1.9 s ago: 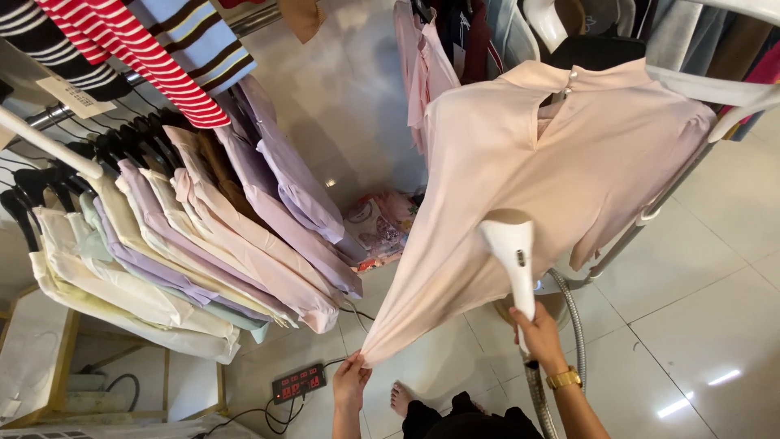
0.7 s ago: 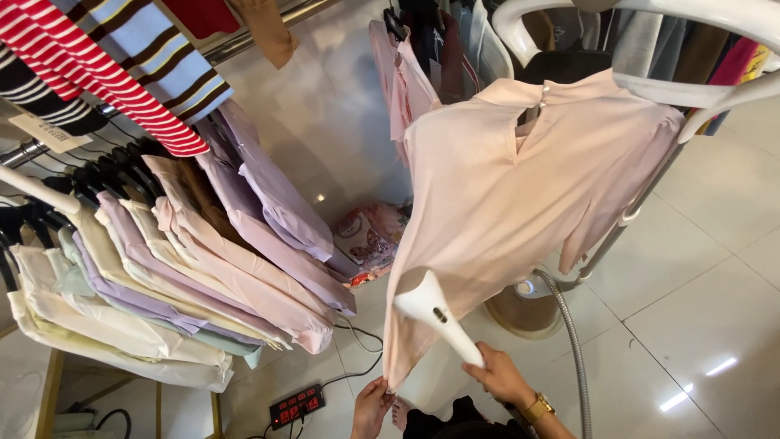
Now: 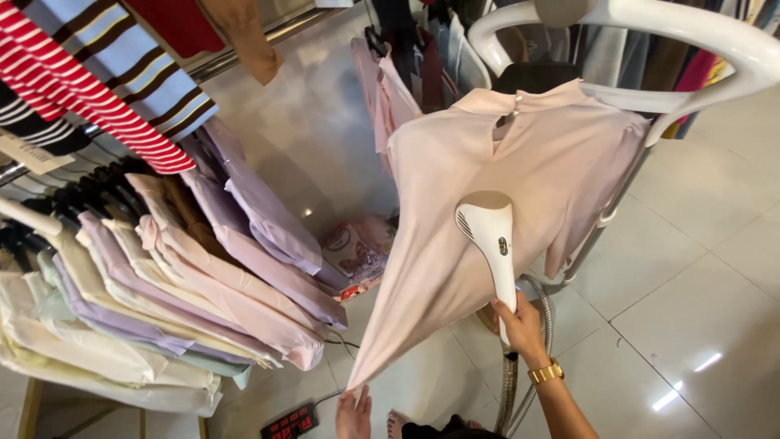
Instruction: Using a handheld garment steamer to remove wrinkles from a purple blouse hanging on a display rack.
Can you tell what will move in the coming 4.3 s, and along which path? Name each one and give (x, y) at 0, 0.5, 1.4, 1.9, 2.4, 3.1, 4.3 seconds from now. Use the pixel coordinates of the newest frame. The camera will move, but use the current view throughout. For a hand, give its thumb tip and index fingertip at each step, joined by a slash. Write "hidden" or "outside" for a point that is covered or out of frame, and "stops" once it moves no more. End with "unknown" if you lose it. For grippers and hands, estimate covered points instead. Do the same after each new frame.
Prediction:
white handheld garment steamer: (496, 241) (566, 202) (486, 294) (426, 311) (384, 314) (415, 310) (459, 277)
pale pink keyhole blouse: (487, 195) (465, 210) (472, 208) (474, 205) (455, 197) (453, 208) (440, 208)
left hand: (347, 394)/(349, 391) (322, 390)/(324, 387) (354, 392)/(350, 380) (270, 355)/(278, 353) (232, 317)/(244, 323) (215, 299)/(216, 298) (187, 277)/(197, 285)
right hand: (495, 300)/(500, 306) (546, 266)/(550, 259) (491, 339)/(494, 326) (455, 362)/(463, 351) (415, 367)/(424, 353) (432, 370)/(443, 359) (465, 342)/(478, 334)

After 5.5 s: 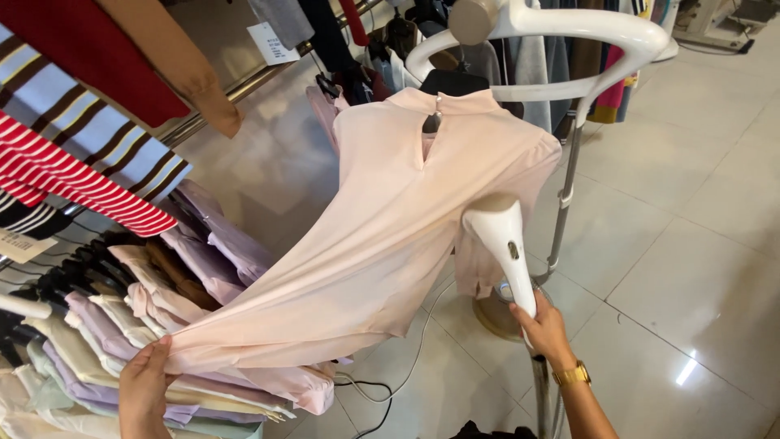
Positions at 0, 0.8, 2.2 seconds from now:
white handheld garment steamer: (506, 244) (495, 254) (471, 207)
pale pink keyhole blouse: (402, 213) (405, 216) (508, 205)
left hand: (166, 337)/(173, 338) (174, 341)/(183, 343) (422, 391)/(415, 386)
right hand: (514, 306)/(520, 305) (509, 312)/(515, 313) (480, 266)/(488, 265)

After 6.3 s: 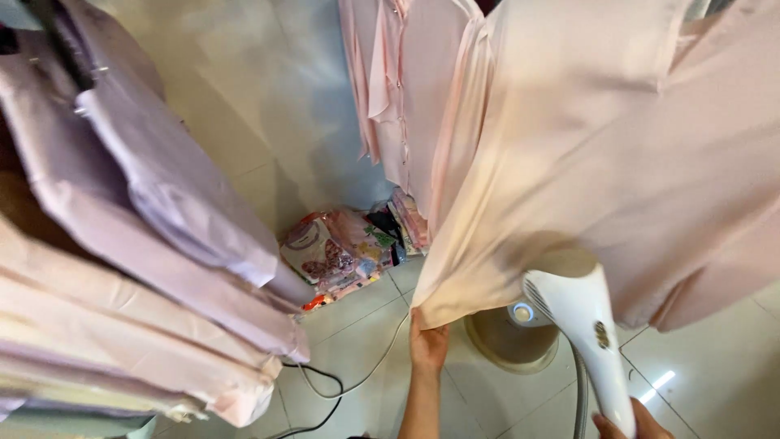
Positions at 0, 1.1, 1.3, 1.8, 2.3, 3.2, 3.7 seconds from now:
white handheld garment steamer: (587, 323) (472, 365) (501, 306) (511, 282) (515, 253) (550, 353) (655, 391)
pale pink keyhole blouse: (609, 159) (626, 193) (633, 195) (635, 185) (646, 193) (563, 180) (603, 190)
left hand: (415, 310)/(424, 299) (448, 367)/(450, 355) (449, 380)/(452, 366) (450, 387)/(454, 374) (451, 392)/(453, 376) (482, 394)/(483, 374) (480, 405)/(474, 372)
right hand: (599, 415)/(609, 403) outside (504, 386)/(522, 384) (512, 365)/(522, 367) (512, 335)/(533, 335) outside outside

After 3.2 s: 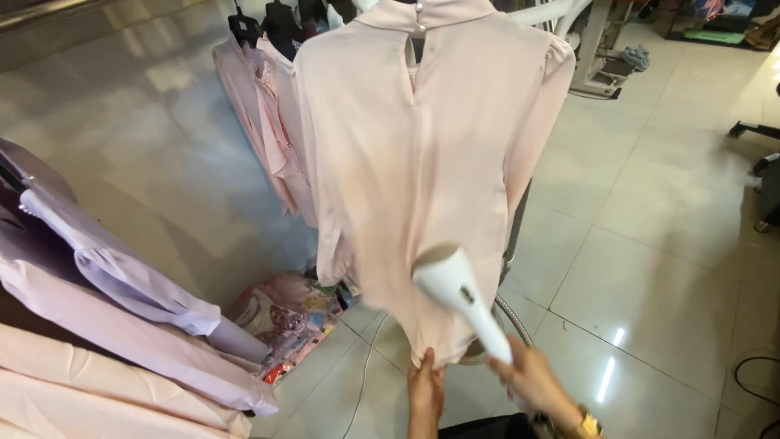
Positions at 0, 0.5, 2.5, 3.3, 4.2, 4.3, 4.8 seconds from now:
white handheld garment steamer: (459, 289) (518, 274) (663, 333) (555, 324) (457, 290) (447, 283) (437, 274)
pale pink keyhole blouse: (427, 171) (448, 166) (472, 158) (450, 160) (489, 168) (493, 165) (488, 169)
left hand: (430, 350)/(429, 339) (428, 354)/(419, 336) (485, 194)/(483, 195) (372, 206)/(371, 208) (406, 228)/(407, 231) (404, 229)/(405, 233) (388, 226)/(382, 230)
right hand: (489, 359)/(491, 348) (534, 360)/(539, 357) (657, 428)/(652, 432) (577, 432)/(577, 432) (478, 395)/(498, 396) (473, 388)/(491, 385) (471, 381)/(486, 365)

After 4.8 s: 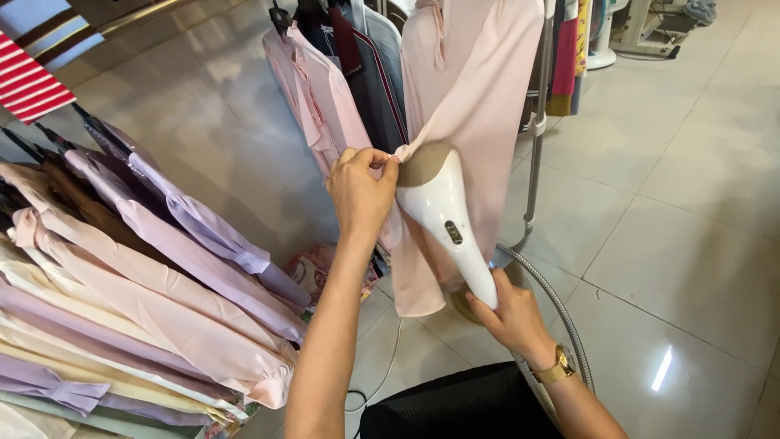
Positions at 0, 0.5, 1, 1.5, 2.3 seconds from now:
white handheld garment steamer: (444, 213) (448, 243) (449, 255) (471, 282) (479, 244)
pale pink keyhole blouse: (473, 110) (467, 119) (467, 123) (466, 130) (452, 130)
left hand: (392, 163)/(388, 167) (390, 165)/(389, 170) (394, 168)/(390, 176) (392, 166)/(390, 174) (372, 158)/(368, 166)
right hand: (472, 301)/(487, 290) (472, 320)/(492, 321) (474, 330)/(493, 330) (494, 347)/(509, 344) (499, 313)/(505, 311)

